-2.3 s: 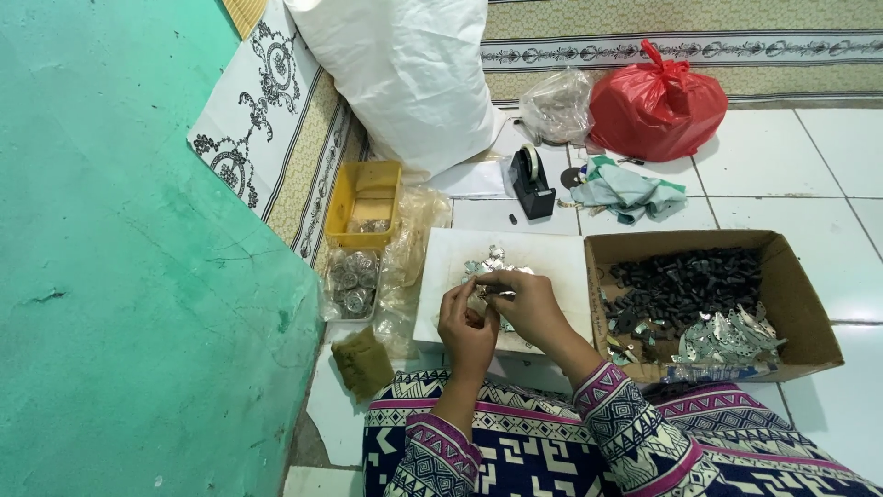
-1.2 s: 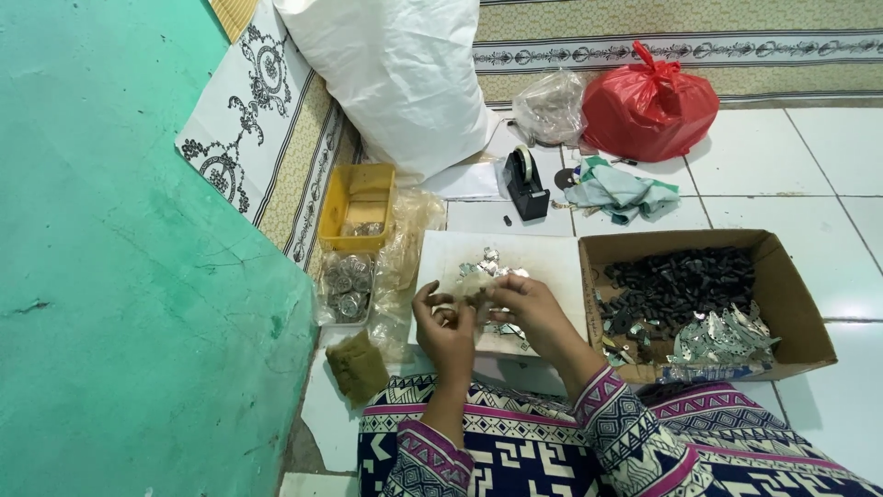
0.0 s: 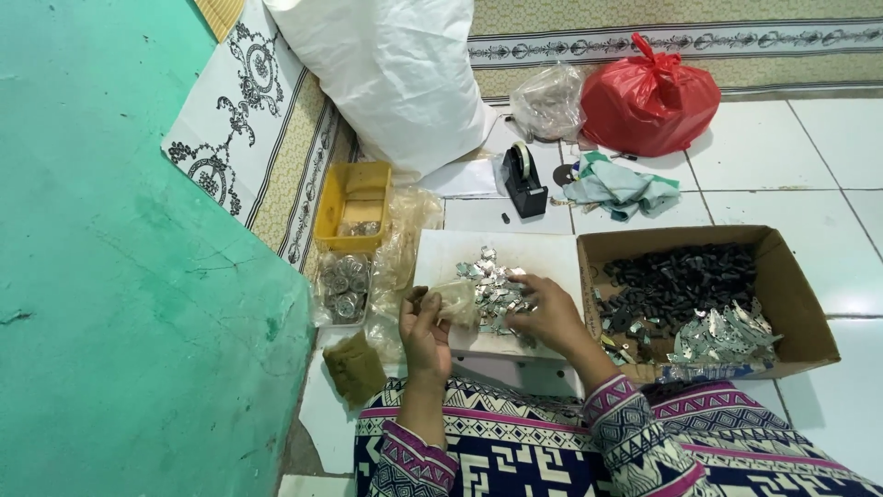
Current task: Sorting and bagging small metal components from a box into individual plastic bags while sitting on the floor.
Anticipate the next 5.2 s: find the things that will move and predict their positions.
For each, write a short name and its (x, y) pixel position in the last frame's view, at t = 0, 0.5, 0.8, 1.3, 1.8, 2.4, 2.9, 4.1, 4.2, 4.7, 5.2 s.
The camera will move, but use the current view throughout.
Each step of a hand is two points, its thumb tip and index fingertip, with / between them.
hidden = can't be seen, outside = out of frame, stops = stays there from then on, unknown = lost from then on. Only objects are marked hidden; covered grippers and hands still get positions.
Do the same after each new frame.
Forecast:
small clear plastic bag: (454, 301) (453, 293) (463, 298) (470, 303) (473, 304) (469, 311) (472, 309) (463, 300) stops
bunch of small silver metal pieces: (494, 289) (493, 289) (494, 286) (488, 287) (493, 294) (444, 297) (439, 298) (483, 288) (481, 289) (483, 296) (491, 297)
left hand: (435, 293)/(424, 289) (428, 297)/(420, 290) (438, 293)/(428, 285) (466, 300)/(444, 282) (464, 301)/(445, 284) (457, 302)/(442, 286) (455, 300)/(442, 282) stops
right hand: (502, 327)/(512, 279) (511, 306)/(508, 282) (507, 310)/(491, 289) (508, 303)/(499, 296) (512, 290)/(507, 282) (471, 297)/(462, 286) (469, 303)/(460, 282) (493, 314)/(489, 288) (497, 312)/(491, 290) (501, 308)/(495, 298) (517, 292)/(510, 282)

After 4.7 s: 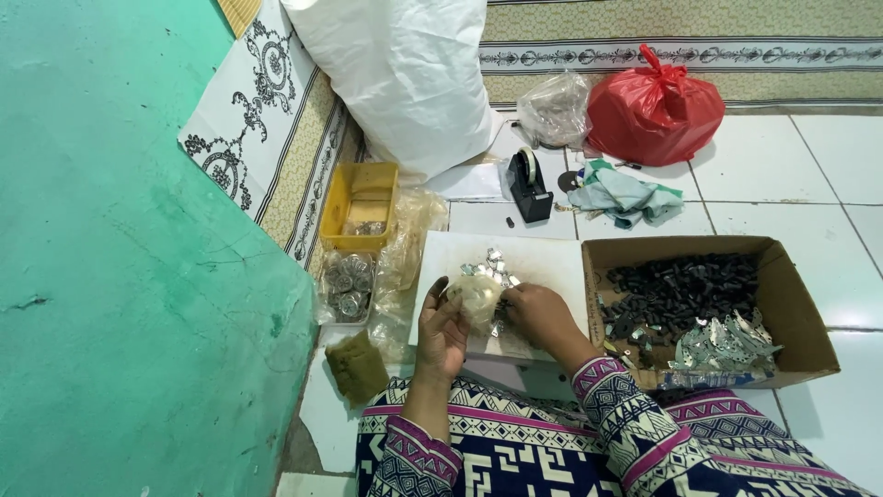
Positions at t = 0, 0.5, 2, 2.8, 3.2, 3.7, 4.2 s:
bunch of small silver metal pieces: (505, 290) (517, 290) (501, 284) (505, 295) (520, 290) (500, 260) (472, 277)
right hand: (512, 307)/(506, 297) (529, 291)/(523, 281) (497, 314)/(492, 281) (517, 299)/(510, 291) (535, 294)/(531, 284) (511, 269)/(504, 250) (484, 283)/(475, 279)

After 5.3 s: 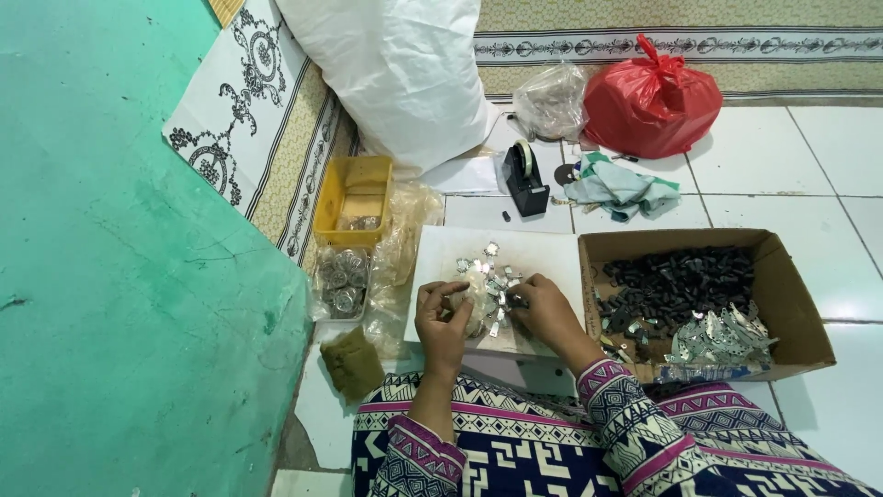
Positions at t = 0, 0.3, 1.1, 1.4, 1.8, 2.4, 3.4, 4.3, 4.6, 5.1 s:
small clear plastic bag: (472, 302) (467, 294) (478, 294) (479, 300) (475, 298) (469, 295) (453, 292) (477, 289) (479, 288) (479, 296)
bunch of small silver metal pieces: (506, 293) (508, 289) (504, 263) (489, 285) (478, 273) (507, 306) (486, 279) (513, 283) (523, 267) (470, 266)
left hand: (469, 301)/(468, 284) (452, 296)/(445, 277) (465, 296)/(455, 273) (473, 298)/(463, 273) (470, 294)/(458, 272) (454, 294)/(440, 270) (440, 296)/(427, 275) (462, 297)/(449, 275) stops
right hand: (517, 314)/(510, 293) (525, 296)/(520, 290) (515, 277)/(510, 260) (504, 294)/(498, 285) (486, 286)/(481, 273) (484, 268)/(487, 245) (471, 317)/(474, 278) (524, 288)/(509, 276) (531, 276)/(523, 259) (481, 274)/(472, 255)

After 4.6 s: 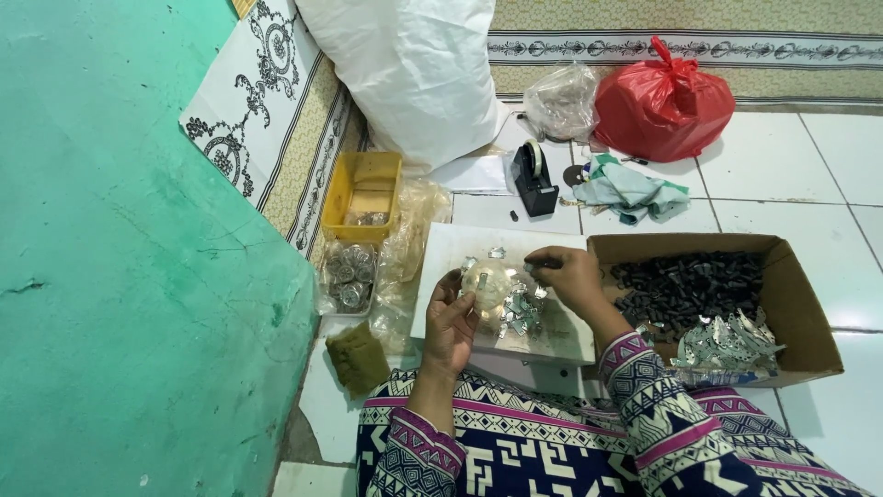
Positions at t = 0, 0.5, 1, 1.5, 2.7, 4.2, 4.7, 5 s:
bunch of small silver metal pieces: (528, 266) (477, 265) (471, 271) (517, 316) (507, 289) (485, 273) (484, 268) (531, 302)
right hand: (536, 276)/(528, 259) (487, 273)/(479, 254) (488, 283)/(472, 273) (497, 283)/(491, 254) (515, 305)/(503, 285) (497, 284)/(477, 263) (489, 281)/(474, 257) (483, 275)/(489, 246)

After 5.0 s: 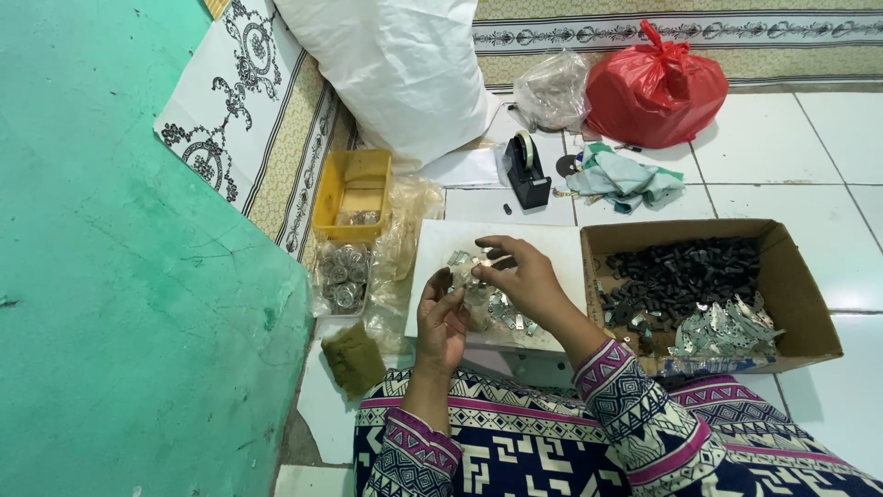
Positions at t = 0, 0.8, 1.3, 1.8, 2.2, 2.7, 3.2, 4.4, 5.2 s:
small clear plastic bag: (472, 291) (480, 284) (479, 287) (475, 289) (451, 281) (376, 281) (367, 274) (464, 281) (472, 281)
bunch of small silver metal pieces: (508, 312) (508, 312) (508, 312) (508, 312) (508, 312) (472, 280) (473, 276) (492, 278) (500, 233)
left hand: (461, 289)/(448, 272) (473, 292)/(464, 280) (469, 291)/(453, 276) (461, 293)/(457, 284) (435, 291)/(421, 282) (359, 297)/(345, 299) (359, 297)/(345, 301) (444, 284)/(440, 281) (451, 283)/(443, 280)
right hand: (474, 271)/(479, 241) (490, 286)/(486, 253) (486, 276)/(487, 247) (488, 280)/(487, 239) (494, 282)/(505, 256) (499, 308)/(501, 275) (410, 314)/(400, 292) (499, 287)/(485, 280) (508, 238)/(506, 220)

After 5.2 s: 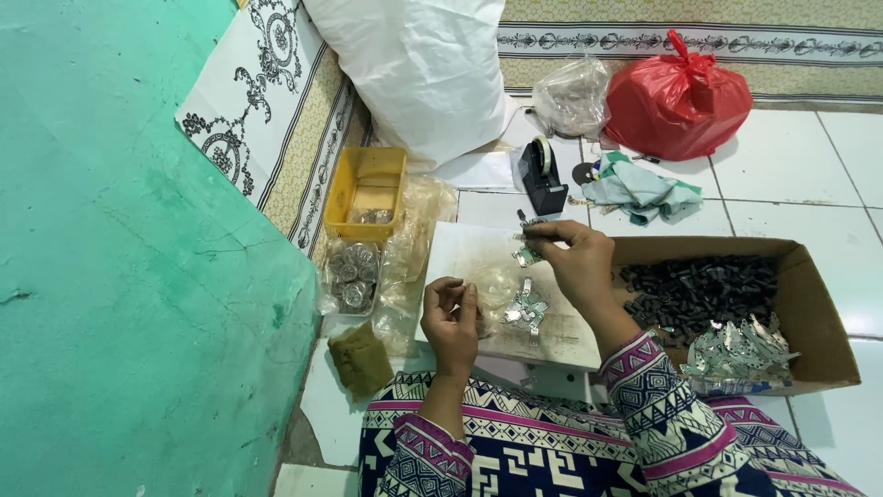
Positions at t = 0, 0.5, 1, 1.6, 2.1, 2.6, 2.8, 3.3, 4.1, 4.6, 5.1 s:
small clear plastic bag: (491, 287) (485, 304) (483, 308) (487, 301) (464, 293) (443, 285) (453, 281) (480, 284) (485, 279) (494, 267) (483, 281)
bunch of small silver metal pieces: (528, 242) (482, 275) (481, 290) (518, 314) (518, 314) (496, 293) (491, 296) (515, 303) (526, 266) (505, 237) (480, 271)
left hand: (470, 288)/(462, 285) (466, 285)/(460, 284) (459, 284)/(456, 283) (465, 286)/(458, 284) (445, 296)/(432, 289) (432, 296)/(419, 292) (446, 291)/(431, 286) (472, 291)/(457, 283) (475, 288)/(462, 277) (476, 252)/(474, 243) (463, 261)/(462, 250)
right hand: (530, 246)/(529, 228) (491, 273)/(479, 272) (497, 286)/(483, 277) (488, 283)/(497, 258) (480, 279)/(476, 263) (488, 283)/(496, 260) (479, 317)/(476, 285) (514, 310)/(506, 293) (524, 279)/(529, 257) (508, 256)/(508, 229) (491, 274)/(479, 257)

